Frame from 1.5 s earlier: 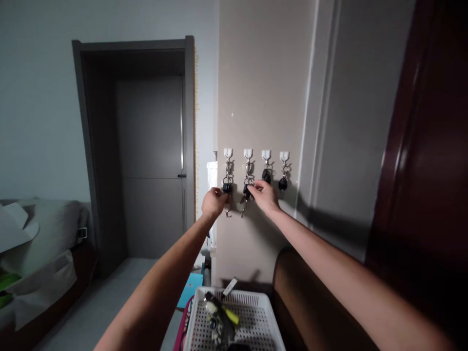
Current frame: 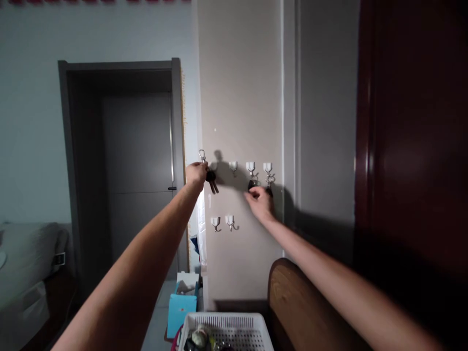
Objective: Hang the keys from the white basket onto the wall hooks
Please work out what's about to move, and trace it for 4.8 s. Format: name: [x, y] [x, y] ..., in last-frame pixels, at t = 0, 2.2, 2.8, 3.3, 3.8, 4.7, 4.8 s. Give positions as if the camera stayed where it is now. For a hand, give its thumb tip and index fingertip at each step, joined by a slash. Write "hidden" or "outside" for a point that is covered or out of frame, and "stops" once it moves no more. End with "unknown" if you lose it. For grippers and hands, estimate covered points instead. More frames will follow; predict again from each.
keychain with yellow tag and strap: [200, 339] [200, 339] [200, 339] [200, 339] outside outside outside
single black key on ring: [269, 190] [279, 180] [278, 178] [247, 274] hidden hidden hidden
right hand: [244, 197]/[243, 197] [275, 174]/[271, 171] [272, 172]/[273, 176] [246, 253]/[247, 261] outside outside/[237, 347] outside

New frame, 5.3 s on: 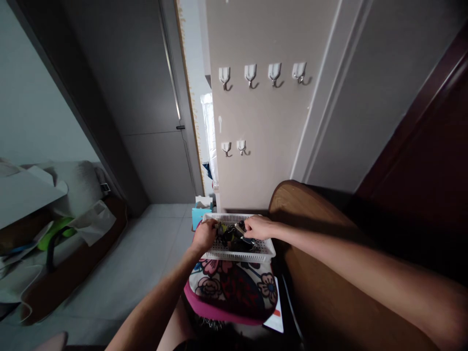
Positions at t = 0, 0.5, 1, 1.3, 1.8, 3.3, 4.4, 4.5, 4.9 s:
keychain with yellow tag and strap: [222, 230] [222, 231] [223, 231] [225, 229] [238, 229] [242, 209] [251, 187] [251, 186] [247, 189]
left hand: [214, 231]/[218, 224] [217, 221]/[219, 222] [218, 223]/[219, 220] [225, 217]/[227, 211] [233, 213]/[233, 206] [239, 182]/[240, 178] [249, 150]/[247, 149] [246, 149]/[245, 146] [245, 151]/[244, 149]
right hand: [248, 236]/[250, 235] [243, 234]/[237, 228] [241, 233]/[237, 227] [238, 225]/[234, 216] [238, 209]/[238, 218] [245, 193]/[244, 192] [248, 164]/[245, 170] stops

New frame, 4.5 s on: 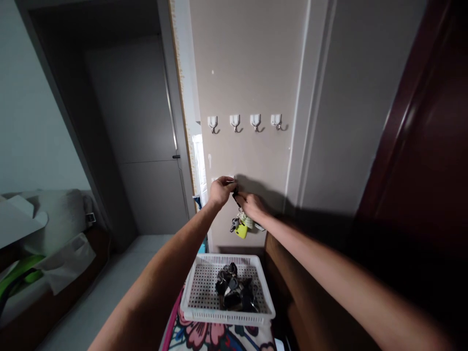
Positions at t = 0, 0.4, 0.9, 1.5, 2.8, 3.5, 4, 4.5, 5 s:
keychain with yellow tag and strap: [242, 222] [239, 224] [241, 226] [232, 227] [231, 235] stops
black and silver keys on metal clip: hidden hidden hidden hidden hidden hidden hidden [219, 281] [229, 276]
black-headed keys on metal clip: hidden hidden hidden hidden [245, 292] [249, 262] hidden hidden hidden
left hand: [235, 185]/[235, 182] [235, 185]/[234, 183] [231, 191]/[233, 188] [228, 190]/[234, 187] [233, 305]/[232, 290] [225, 303]/[230, 293] [219, 288]/[225, 281] [216, 272]/[219, 273] [229, 257]/[227, 257]
right hand: [237, 198]/[234, 203] [241, 198]/[236, 203] [238, 204]/[234, 204] [235, 209]/[235, 215] [242, 272]/[235, 276] [246, 251]/[241, 250] [239, 278]/[225, 267] [243, 281]/[237, 278] [229, 265]/[230, 267]

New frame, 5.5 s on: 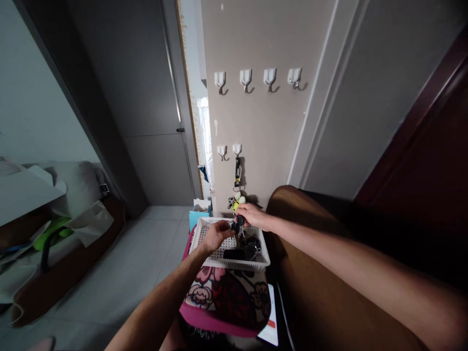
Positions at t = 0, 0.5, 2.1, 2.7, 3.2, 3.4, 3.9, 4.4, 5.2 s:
black and silver keys on metal clip: [237, 225] [236, 222] [227, 205] [224, 180] [222, 181] [222, 170] [221, 122] [219, 128] [221, 126]
left hand: [236, 233]/[235, 228] [231, 227]/[230, 224] [226, 181]/[225, 182] [221, 161]/[222, 159] [223, 170]/[225, 165] [221, 157]/[224, 151] [214, 122]/[220, 111] [215, 148]/[218, 137] [235, 252]/[237, 246]
right hand: [236, 213]/[236, 216] [238, 210]/[237, 212] [228, 189]/[223, 193] [225, 167]/[221, 173] [224, 166]/[220, 170] [224, 153]/[220, 159] [223, 100]/[217, 107] [227, 125]/[224, 125] [247, 242]/[240, 238]

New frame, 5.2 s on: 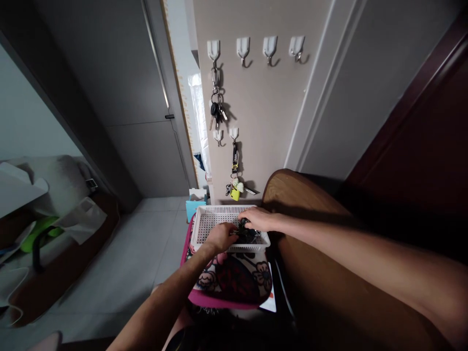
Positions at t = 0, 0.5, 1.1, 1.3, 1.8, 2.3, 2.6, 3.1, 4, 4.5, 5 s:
black-headed keys on metal clip: hidden hidden hidden [250, 232] [242, 211] [238, 200] [236, 198] [235, 210] [243, 96] [242, 105] [242, 105]
pair of black keys on small ring: hidden hidden [229, 208] [218, 218] stops
left hand: [235, 237]/[237, 231] [238, 239]/[237, 233] [238, 235]/[238, 231] [236, 233]/[237, 231] [240, 229]/[239, 222] [241, 210]/[238, 210] [227, 203]/[222, 199] [233, 195]/[235, 191] [233, 106]/[238, 90] [230, 139]/[236, 126] [222, 223]/[226, 214]
right hand: [247, 226]/[240, 223] [241, 222]/[237, 220] [240, 209]/[238, 208] [256, 235]/[249, 229] [241, 202]/[240, 201] [240, 189]/[240, 189] [241, 191]/[241, 192] [236, 201]/[232, 202] [242, 71]/[241, 77] [245, 91]/[244, 93] [246, 227]/[242, 226]

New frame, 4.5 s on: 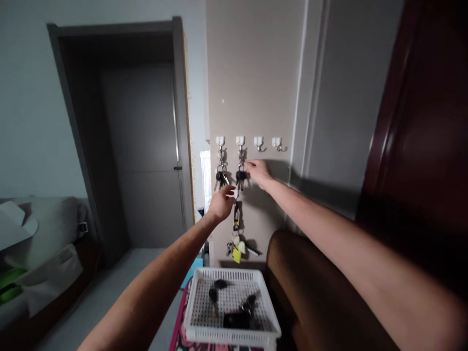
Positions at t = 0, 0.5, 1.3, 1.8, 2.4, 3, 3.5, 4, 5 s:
pair of black keys on small ring: [216, 290] [220, 285] [224, 294] [234, 284] [241, 273] [242, 274] [245, 267] [241, 272] [264, 221]
left hand: [232, 201]/[236, 190] [221, 294]/[226, 281] [215, 298]/[223, 285] [229, 283]/[232, 269] [238, 273]/[235, 260] [242, 274]/[241, 268] [239, 262]/[236, 263] [242, 255]/[238, 259] [254, 220]/[255, 216]
right hand: [244, 165]/[242, 165] [249, 304]/[244, 300] [255, 308]/[251, 306] [246, 293]/[243, 286] [246, 272]/[236, 267] [241, 265]/[237, 266] unknown

